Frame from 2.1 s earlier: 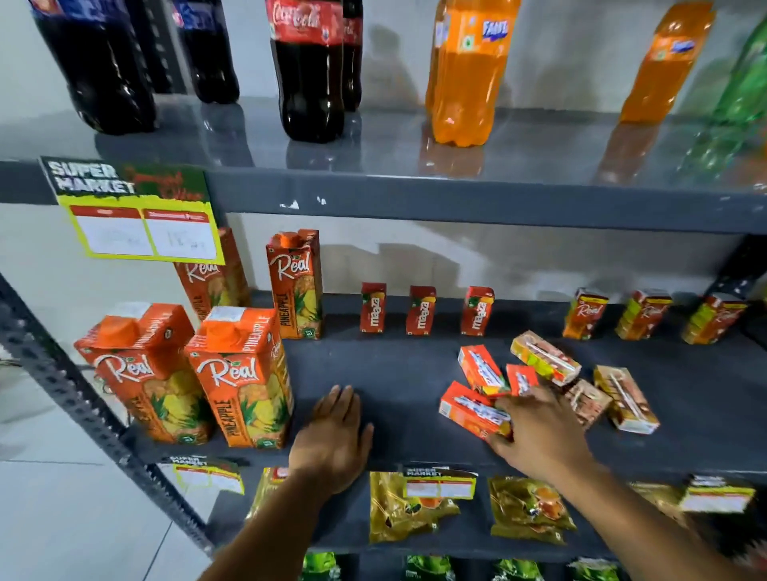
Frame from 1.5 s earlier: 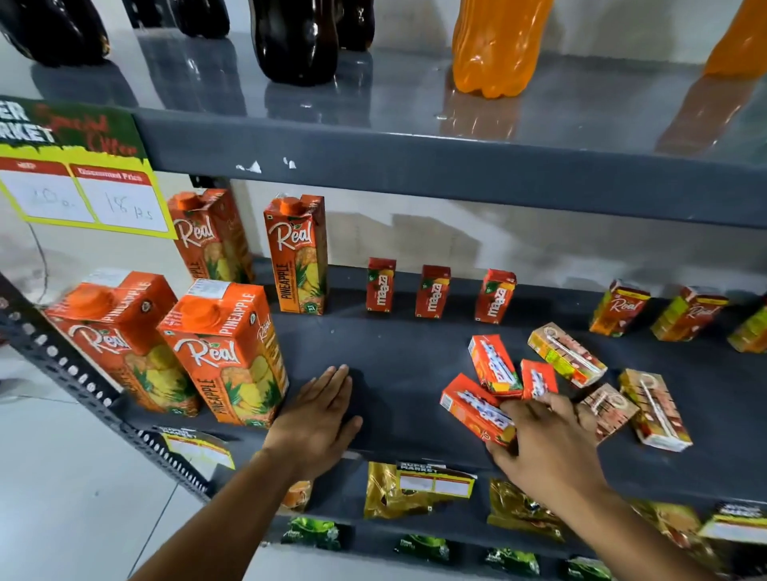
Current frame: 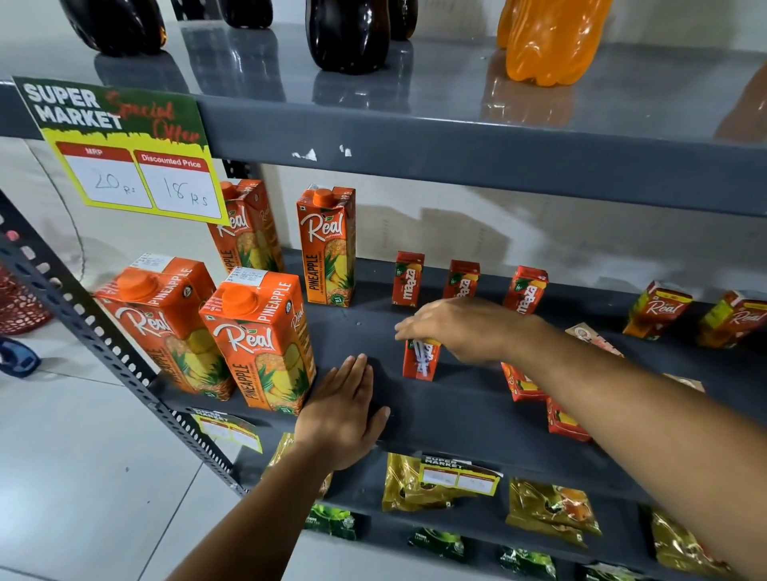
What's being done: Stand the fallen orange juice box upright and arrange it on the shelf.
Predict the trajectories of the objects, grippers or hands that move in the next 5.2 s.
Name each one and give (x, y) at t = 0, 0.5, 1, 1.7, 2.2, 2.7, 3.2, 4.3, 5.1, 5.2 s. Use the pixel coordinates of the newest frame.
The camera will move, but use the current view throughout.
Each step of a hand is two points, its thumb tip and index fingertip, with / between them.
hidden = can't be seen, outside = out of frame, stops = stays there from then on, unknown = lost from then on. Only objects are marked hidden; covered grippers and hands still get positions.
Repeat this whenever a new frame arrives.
small orange Maaza juice box: (521, 382) (521, 382) (521, 382) (511, 362) (490, 358) (485, 365) stops
small orange Maaza juice box: (566, 419) (566, 419) (566, 419) (566, 419) (566, 419) (566, 419) (566, 419) (543, 371) (547, 382) (546, 369)
right hand: (452, 338)/(397, 329) (398, 325)/(432, 327) (446, 305)/(477, 314) (508, 383)/(534, 355) (489, 354)/(465, 344) (496, 355)/(459, 340) (457, 351)/(499, 342) (569, 380)/(563, 353) (565, 374)/(527, 340) (549, 371)/(538, 326)

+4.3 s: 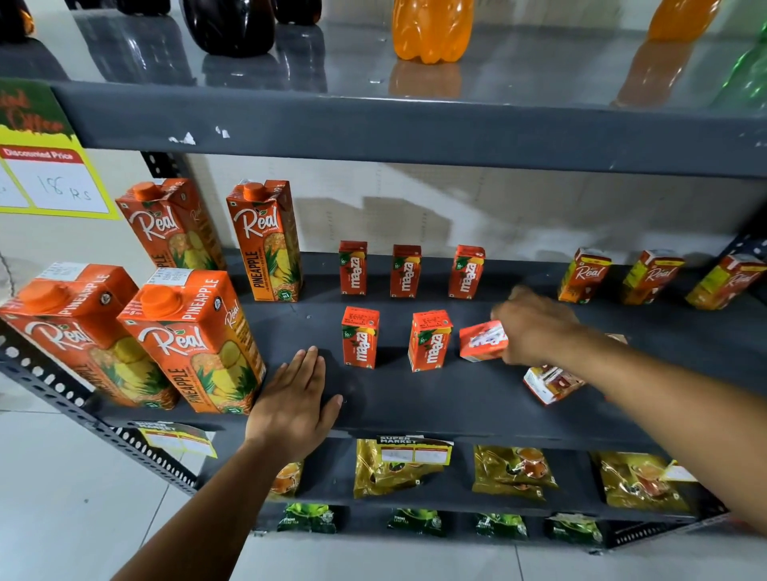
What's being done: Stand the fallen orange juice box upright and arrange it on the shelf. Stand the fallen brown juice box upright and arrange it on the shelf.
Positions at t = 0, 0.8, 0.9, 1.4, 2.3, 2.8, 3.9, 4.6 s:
small brown Real juice box: (602, 369) (602, 369) (602, 369) (602, 369) (694, 379) (713, 347) (670, 335) (656, 330)
left hand: (339, 391)/(316, 357) (339, 394)/(318, 353) (338, 393)/(317, 352) (338, 391)/(315, 360) (520, 420)/(494, 397) (529, 413)/(494, 398) stops
right hand: (506, 347)/(500, 323) (501, 342)/(466, 314) (487, 341)/(476, 300) (466, 296)/(505, 300) (612, 387)/(633, 377) (682, 349)/(659, 308) (650, 327)/(652, 306) (586, 386)/(558, 347)

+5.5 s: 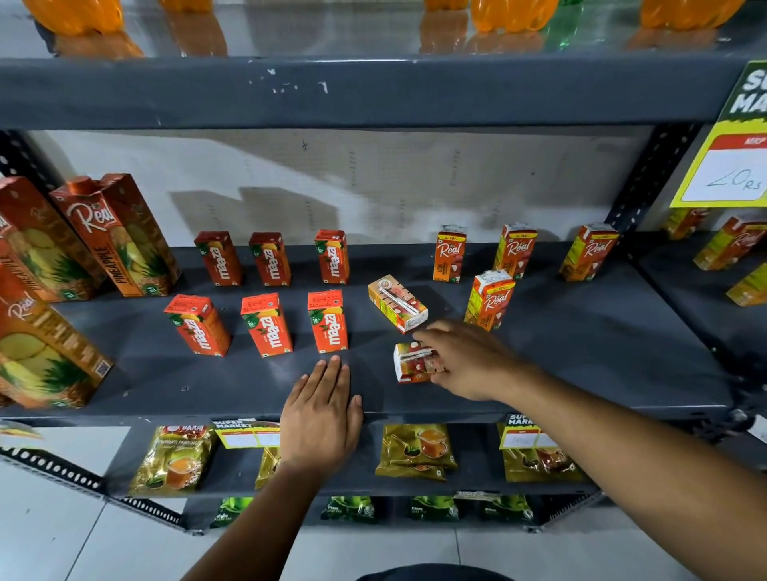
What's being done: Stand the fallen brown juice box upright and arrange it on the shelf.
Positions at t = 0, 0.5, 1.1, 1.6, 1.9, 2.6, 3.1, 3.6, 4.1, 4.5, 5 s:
small brown Real juice box: (421, 362) (548, 320) (553, 302) (559, 304) (555, 305) stops
small brown Real juice box: (397, 303) (397, 303) (397, 303) (397, 303) (397, 303) (397, 303) (405, 312) (545, 358) (636, 340) (628, 313) (615, 308)
left hand: (354, 396)/(340, 377) (354, 395)/(340, 376) (353, 397)/(340, 376) (354, 395)/(339, 377) (354, 395)/(339, 376) (354, 395)/(340, 375) (354, 397)/(341, 376) (418, 382)/(402, 359) (428, 379)/(409, 347) stops
right hand: (428, 370)/(413, 328) (526, 331)/(563, 304) (529, 318)/(572, 281) (545, 279)/(567, 259) (556, 299)/(570, 282) (425, 300)/(435, 283) (416, 330)/(428, 294) (559, 387)/(575, 336) (644, 370)/(675, 331) (627, 329)/(667, 286) (613, 299)/(644, 271)

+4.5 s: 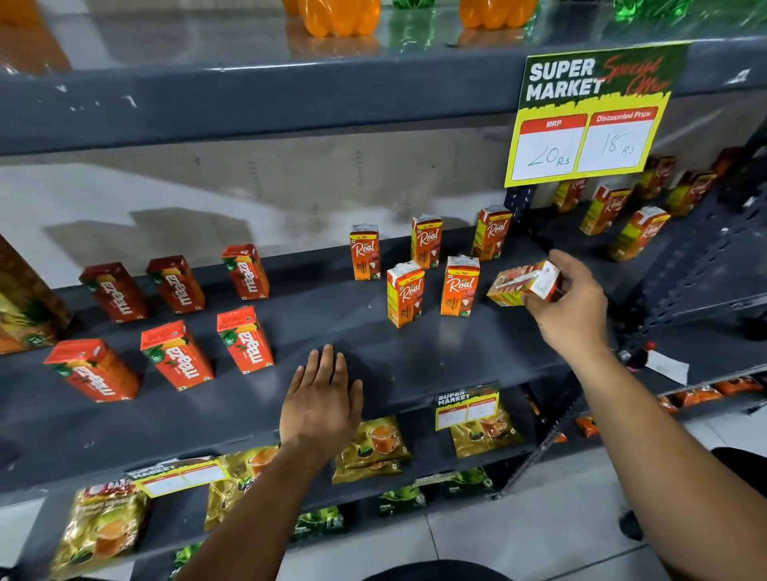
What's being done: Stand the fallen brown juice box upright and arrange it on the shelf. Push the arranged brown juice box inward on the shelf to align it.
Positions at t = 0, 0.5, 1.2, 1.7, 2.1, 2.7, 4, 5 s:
small brown Real juice box: (405, 294) (405, 294) (405, 294) (405, 294) (413, 291) (432, 290) (454, 340) (451, 343)
small brown Real juice box: (459, 286) (459, 286) (459, 286) (459, 286) (459, 286) (463, 286) (487, 333) (486, 335)
small brown Real juice box: (524, 284) (516, 281) (513, 280) (513, 279) (494, 287) (492, 282) (519, 326) (529, 326)
left hand: (356, 378)/(337, 349) (357, 377)/(338, 348) (357, 378)/(338, 348) (376, 343)/(348, 324) (408, 264)/(405, 266) (432, 264)/(426, 269) (455, 318)/(428, 319) (417, 337)/(405, 324)
right hand: (524, 298)/(550, 254) (512, 273)/(533, 244) (519, 256)/(518, 247) (522, 238)/(513, 246) (504, 250)/(499, 258) (493, 246)/(487, 250) (527, 295)/(510, 303) (607, 310)/(547, 310)

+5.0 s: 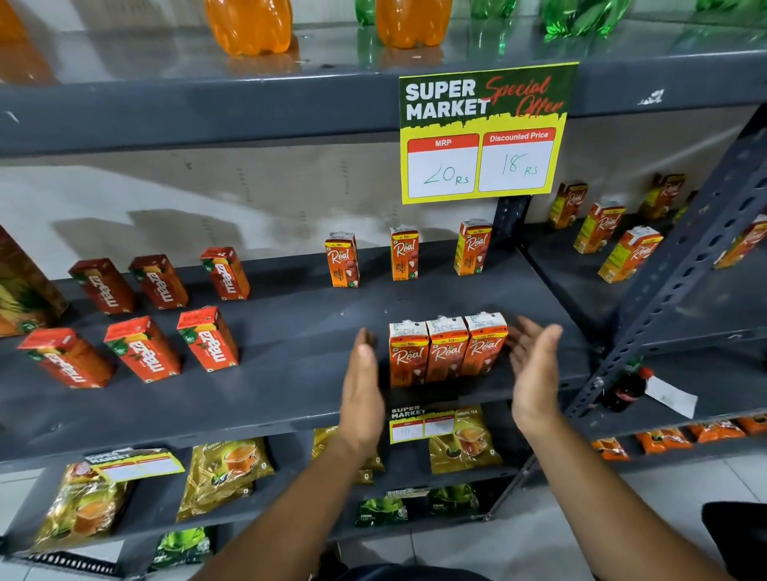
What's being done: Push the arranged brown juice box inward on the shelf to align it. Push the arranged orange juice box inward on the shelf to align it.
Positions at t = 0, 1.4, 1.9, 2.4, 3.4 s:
small orange Maaza juice box: (66, 357) (66, 356) (104, 354) (68, 393) (74, 395)
small orange Maaza juice box: (143, 349) (143, 349) (138, 349) (108, 391) (115, 392)
small orange Maaza juice box: (207, 338) (204, 339) (160, 340) (135, 384) (141, 386)
left hand: (358, 347)/(361, 334) (64, 321)/(76, 339) (93, 324)/(100, 340) (57, 359)/(82, 376) (99, 408)/(100, 381)
right hand: (555, 332)/(508, 328) (191, 299)/(209, 316) (176, 309)/(173, 325) (149, 352)/(138, 371) (140, 352)/(131, 372)

